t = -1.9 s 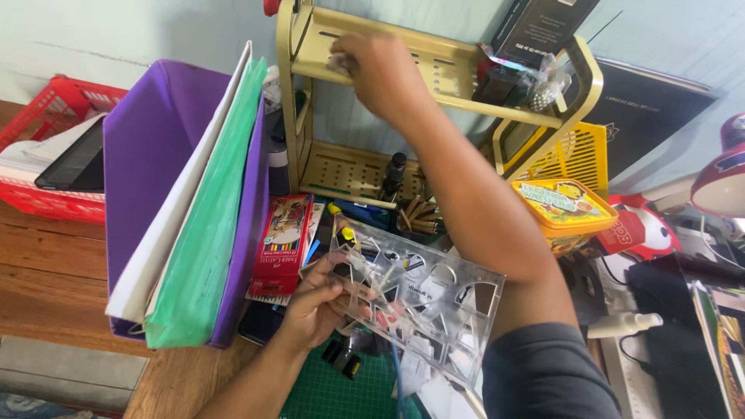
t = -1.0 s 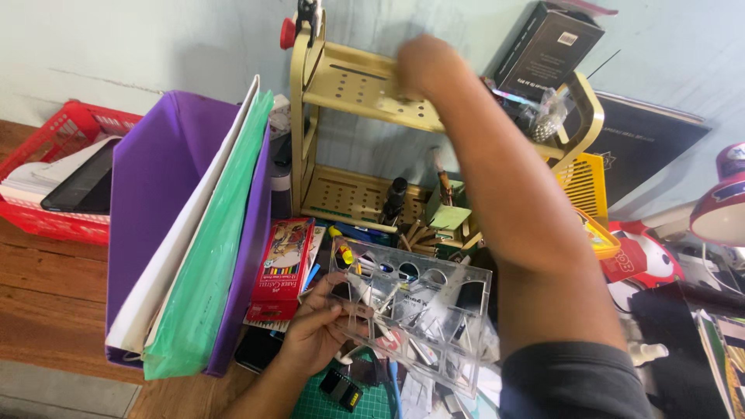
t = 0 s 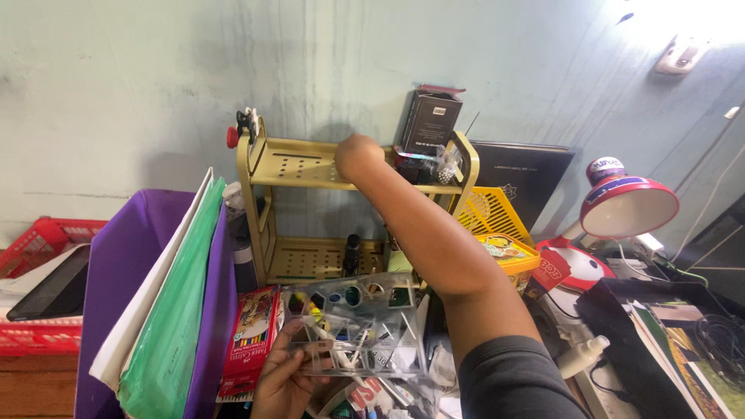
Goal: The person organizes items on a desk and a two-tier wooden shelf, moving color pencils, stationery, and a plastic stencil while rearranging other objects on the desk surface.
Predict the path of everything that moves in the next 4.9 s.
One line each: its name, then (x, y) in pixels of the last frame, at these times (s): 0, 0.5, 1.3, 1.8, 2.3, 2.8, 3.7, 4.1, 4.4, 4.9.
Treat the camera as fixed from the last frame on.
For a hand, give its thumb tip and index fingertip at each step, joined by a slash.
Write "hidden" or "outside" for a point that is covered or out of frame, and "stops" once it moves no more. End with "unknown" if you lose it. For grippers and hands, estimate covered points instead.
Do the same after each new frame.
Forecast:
clear plastic stencil: (355, 328) (326, 296) (314, 110) (306, 125) (299, 163) (285, 246) (301, 243) (293, 237) hidden hidden
crumpled white tissue: (327, 169) (304, 164) (310, 173) (313, 179) (381, 177) (401, 226) (418, 312) (400, 305) (395, 301) (393, 304)
left hand: (298, 349)/(302, 319) (290, 348)/(278, 315) (299, 172)/(298, 140) (301, 169)/(293, 136) (299, 194)/(295, 165) (282, 305)/(267, 276) (313, 258)/(310, 252) (294, 254)/(294, 245) (296, 235)/(296, 209) (297, 233)/(290, 212)
right hand: (345, 167)/(347, 160) (309, 173)/(292, 158) (346, 181)/(348, 176) (318, 183)/(308, 181) (402, 197)/(383, 190) (409, 248)/(396, 232) (432, 337)/(417, 322) (417, 323)/(403, 311) (410, 315)/(397, 306) (411, 316)/(396, 309)

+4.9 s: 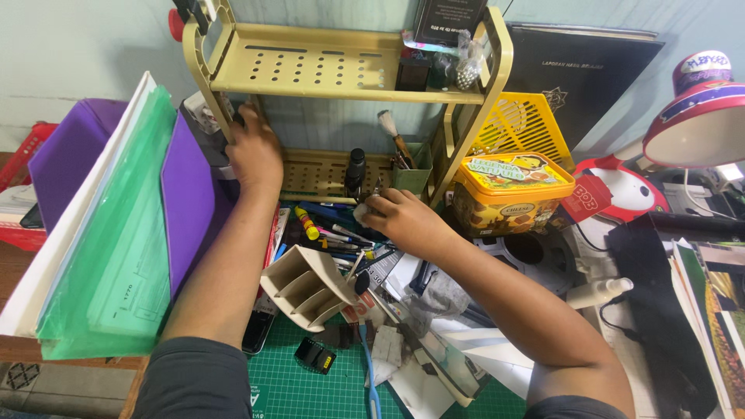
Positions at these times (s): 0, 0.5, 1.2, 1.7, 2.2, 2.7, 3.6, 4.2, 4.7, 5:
crumpled white tissue: (361, 214) (362, 215) (360, 221) (359, 222) (361, 222) (361, 223) hidden hidden (379, 295) (395, 302)
beige divided desk organizer: (307, 287) (307, 287) (307, 287) (307, 287) (307, 287) (307, 287) (307, 287) (339, 306) (326, 312) (326, 312)
left hand: (260, 134)/(246, 107) (256, 128)/(241, 112) (256, 132)/(241, 112) (257, 125)/(243, 102) (255, 123)/(242, 98) (263, 146)/(260, 124) (283, 249)/(269, 231) (324, 277)/(318, 272) (281, 252)/(273, 242) (285, 262)/(259, 244)
right hand: (382, 228)/(365, 219) (384, 231)/(365, 223) (380, 235)/(364, 228) (380, 236)/(360, 228) (382, 235)/(364, 226) (382, 234)/(364, 228) (380, 255)/(379, 256) (380, 337)/(380, 320) (383, 301)/(386, 294) (398, 303)/(400, 293)

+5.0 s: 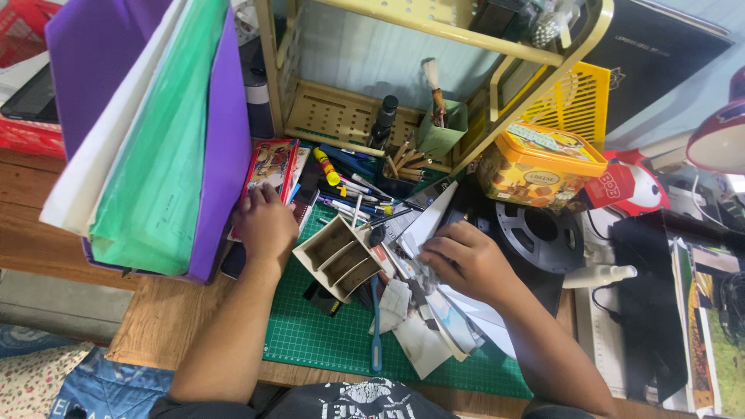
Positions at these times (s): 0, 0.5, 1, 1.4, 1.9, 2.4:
crumpled white tissue: (421, 258) (484, 236) (502, 251) (497, 249) (474, 244) (454, 247)
red colored pencil box: (268, 177) (281, 165) (320, 160) (348, 194) (353, 211) (350, 210)
left hand: (290, 206)/(263, 183) (278, 200)/(268, 188) (301, 196)/(297, 184) (327, 222)/(338, 207) (320, 220)/(318, 185) (290, 221)/(263, 191)
right hand: (424, 260)/(428, 250) (484, 229)/(489, 223) (497, 240)/(509, 236) (495, 236)/(510, 239) (471, 235)/(485, 236) (452, 243)/(465, 239)

